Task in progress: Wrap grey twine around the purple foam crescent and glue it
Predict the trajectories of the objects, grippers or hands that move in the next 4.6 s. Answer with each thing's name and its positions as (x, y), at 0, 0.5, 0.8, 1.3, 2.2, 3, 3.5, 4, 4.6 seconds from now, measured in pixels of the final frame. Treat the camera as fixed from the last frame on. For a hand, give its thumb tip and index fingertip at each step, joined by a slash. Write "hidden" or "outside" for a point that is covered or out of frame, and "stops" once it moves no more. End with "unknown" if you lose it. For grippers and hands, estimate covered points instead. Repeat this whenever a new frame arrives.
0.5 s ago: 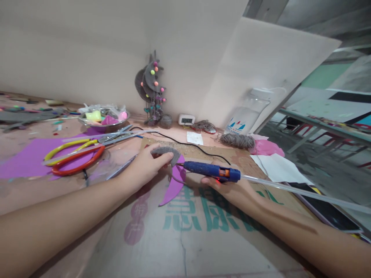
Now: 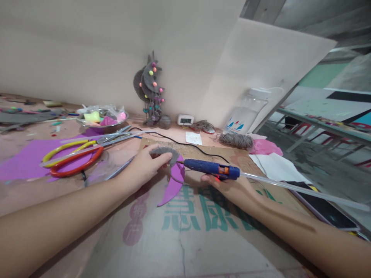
blue hot glue gun: (210, 168) (212, 166) (213, 164) (214, 163) (211, 124) (197, 123) (194, 129) stops
right hand: (202, 174)/(200, 171) (203, 172)/(204, 168) (203, 170)/(205, 171) (205, 169)/(208, 172) (210, 130)/(211, 134) (195, 126)/(196, 131) (194, 134)/(197, 136) (195, 134)/(197, 134) (191, 176)/(189, 170)

